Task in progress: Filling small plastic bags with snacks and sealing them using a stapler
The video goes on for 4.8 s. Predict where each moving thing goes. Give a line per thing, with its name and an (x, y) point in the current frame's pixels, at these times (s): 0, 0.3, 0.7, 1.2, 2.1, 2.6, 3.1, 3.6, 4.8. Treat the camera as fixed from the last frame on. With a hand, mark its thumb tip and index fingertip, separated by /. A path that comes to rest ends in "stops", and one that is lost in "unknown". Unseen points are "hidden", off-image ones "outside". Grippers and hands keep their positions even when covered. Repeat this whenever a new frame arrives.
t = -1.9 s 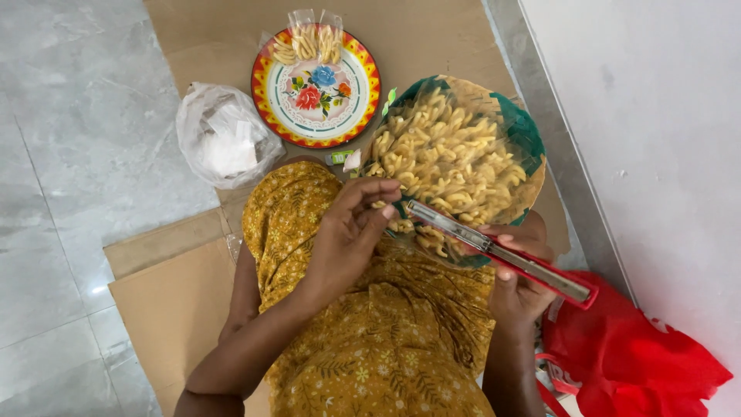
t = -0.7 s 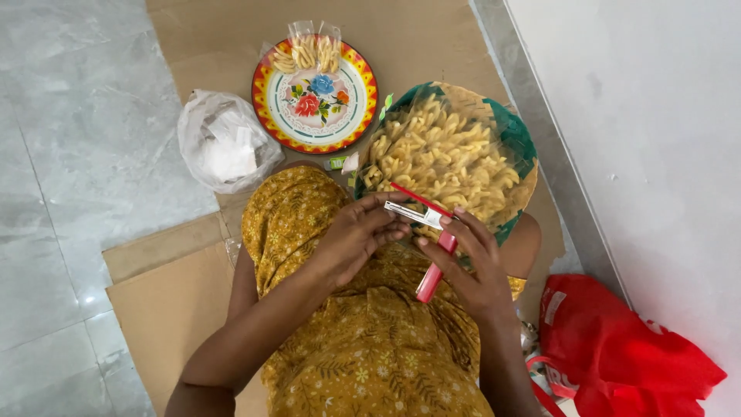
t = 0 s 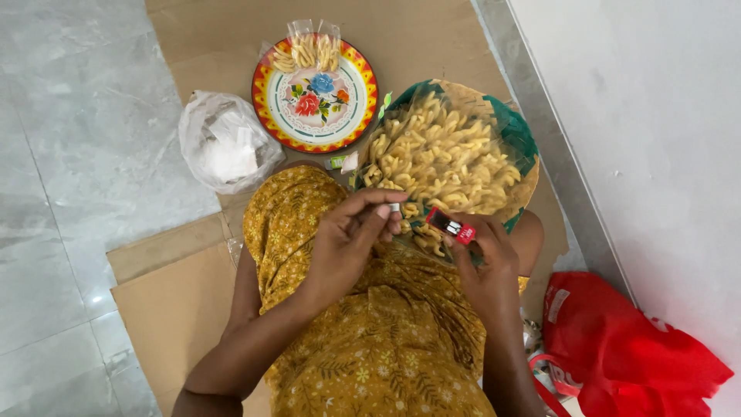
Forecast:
red stapler: (450, 227) (441, 231) (434, 236) (466, 229) (493, 238) (496, 244) (496, 247) (500, 249) (498, 241)
strip of staples: (394, 207) (405, 208) (423, 209) (399, 206) (402, 219) (416, 232) (416, 235) (414, 238) hidden
left hand: (387, 209)/(403, 196) (417, 208)/(440, 194) (433, 234)/(441, 199) (417, 223)/(417, 194) (398, 229)/(407, 202) (410, 235)/(423, 217) (410, 235)/(423, 221) (413, 242)/(422, 227) (472, 241)/(471, 206)
right hand: (450, 234)/(453, 218) (436, 244)/(438, 236) (436, 255)/(434, 245) (475, 240)/(464, 219) (531, 251)/(525, 223) (526, 257)/(519, 229) (526, 261)/(518, 232) (531, 263)/(525, 236) (548, 245)/(526, 203)

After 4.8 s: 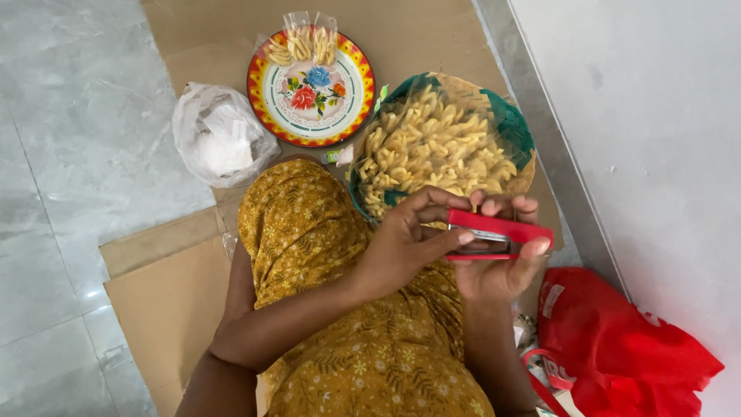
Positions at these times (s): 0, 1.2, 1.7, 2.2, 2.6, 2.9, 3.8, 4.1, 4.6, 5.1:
red stapler: (498, 237) (512, 256) (481, 248) (483, 250) (482, 249) (483, 248) (531, 279) (532, 276) (533, 265) (538, 256)
small clear bag of snacks: hidden (420, 217) (425, 237) (426, 244) (430, 244) (433, 239) hidden hidden (452, 264) (466, 260)
left hand: (472, 237)/(470, 202) (428, 233)/(425, 198) (436, 259)/(436, 224) (434, 241)/(419, 239) (434, 235)/(435, 211) (433, 232)/(437, 223) (459, 268)/(458, 261) (459, 270)/(458, 261) (464, 276)/(463, 254) (460, 275)/(466, 247)
right hand: (547, 241)/(526, 199) (531, 234)/(515, 237) (444, 232)/(450, 229) (449, 234)/(453, 236) (451, 231)/(455, 233) (451, 229)/(453, 232) (611, 339)/(545, 278) (614, 331)/(544, 277) (606, 292)/(539, 266) (592, 272)/(541, 251)

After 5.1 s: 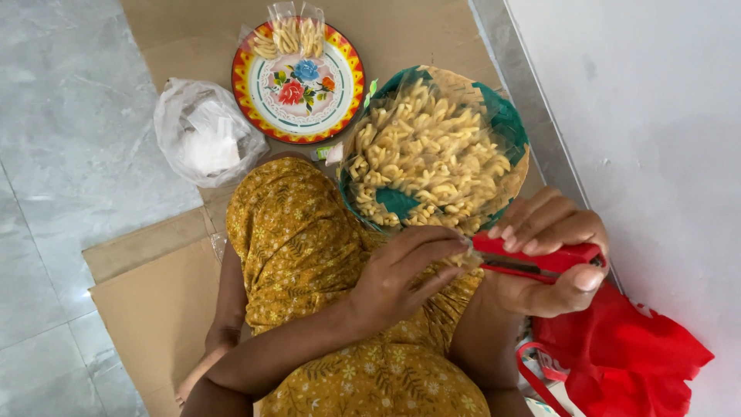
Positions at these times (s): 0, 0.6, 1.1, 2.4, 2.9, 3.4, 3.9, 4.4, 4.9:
red stapler: (536, 257) (536, 282) (536, 282) (536, 260) (590, 240) (539, 240) (543, 235) stops
small clear bag of snacks: (462, 258) (463, 234) (468, 234) (457, 243) (288, 131) (280, 137) (277, 85) (271, 48) (274, 48)
left hand: (455, 274)/(461, 246) (461, 262)/(463, 248) (464, 265)/(466, 251) (460, 254)/(461, 234) (279, 144)/(265, 116) (270, 142)/(268, 127) (277, 93)/(273, 83) (269, 62)/(261, 52) (275, 68)/(260, 41)
right hand: (592, 275)/(539, 251) (610, 378)/(571, 282) (622, 359)/(571, 283) (617, 340)/(567, 250) (653, 232)/(614, 226) (579, 224)/(553, 221) (578, 215)/(554, 221) (573, 215)/(552, 222) (577, 219)/(552, 223)

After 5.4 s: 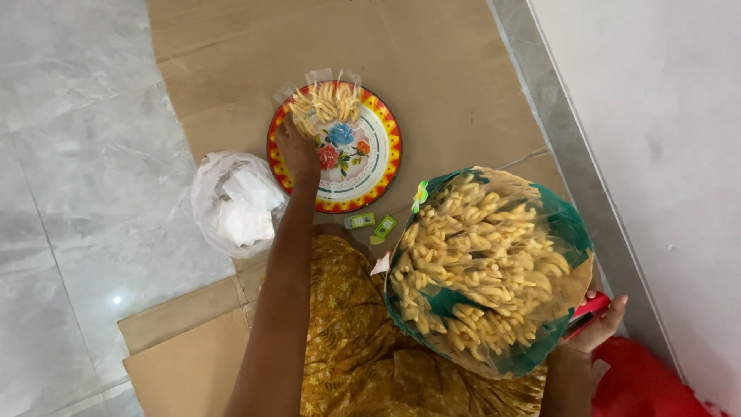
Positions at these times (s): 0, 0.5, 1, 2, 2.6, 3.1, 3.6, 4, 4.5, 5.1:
red stapler: (591, 310) (598, 310) (589, 305) (574, 319) (573, 319) (573, 318) (595, 308) (633, 330) outside outside
small clear bag of snacks: hidden hidden hidden hidden (436, 294) (461, 335) (441, 328) (451, 352) (471, 378) (484, 406)
left hand: (306, 138)/(290, 113) (305, 128)/(280, 98) (308, 132)/(278, 98) (431, 288)/(442, 278) (440, 321)/(441, 314) (453, 332)/(458, 330) (446, 332)/(439, 296) (467, 364)/(474, 350) (481, 388)/(498, 380) (493, 413)/(498, 397)
right hand: (624, 295)/(597, 300) (627, 305)/(602, 291) (622, 294)/(589, 297) (625, 307)/(592, 305) (622, 306)/(590, 304) (624, 306)/(592, 303) (624, 302)/(609, 300) (690, 339)/(646, 317) outside/(663, 397) outside

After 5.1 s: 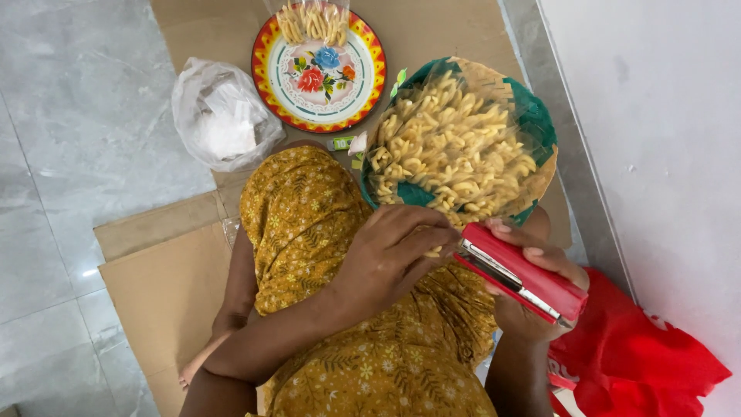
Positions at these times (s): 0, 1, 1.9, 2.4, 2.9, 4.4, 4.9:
red stapler: (520, 275) (511, 275) (484, 276) (507, 258) (517, 263) (453, 287) (449, 270)
left hand: (448, 254)/(452, 237) (439, 248)/(453, 228) (443, 260)/(450, 228) (436, 246)/(443, 220) (435, 244)/(447, 237) (414, 279)/(430, 241) (420, 278)/(424, 233)
right hand: (484, 288)/(532, 252) (472, 289)/(506, 254) (451, 282)/(479, 255) (475, 260)/(514, 240) (486, 273)/(532, 245) (422, 291)/(450, 268) (424, 278)/(449, 250)

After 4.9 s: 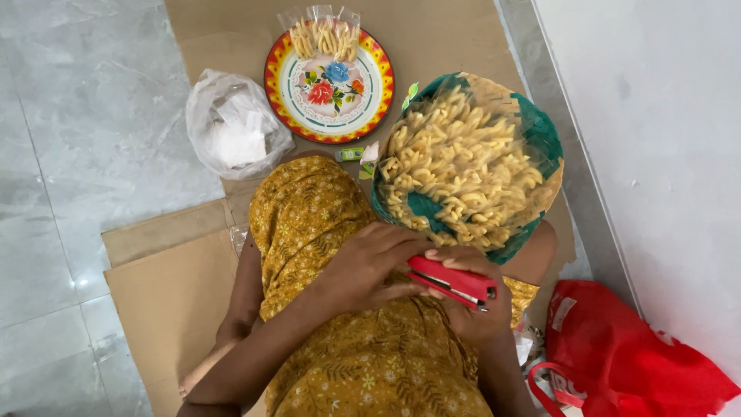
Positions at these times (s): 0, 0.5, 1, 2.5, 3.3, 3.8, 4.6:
red stapler: (453, 281) (549, 254) (564, 238) (571, 220) stops
small clear bag of snacks: hidden (396, 243) (302, 151) (291, 62) (298, 67) (296, 64) (289, 54)
left hand: (424, 290)/(428, 245) (397, 256)/(401, 239) (302, 160)/(300, 150) (284, 73)/(271, 48) (328, 104)/(324, 77) (321, 91)/(318, 66) (310, 87)/(305, 73)
right hand: (427, 290)/(453, 262) (530, 273)/(566, 234) (585, 249)/(563, 242) (575, 225)/(562, 212) stops

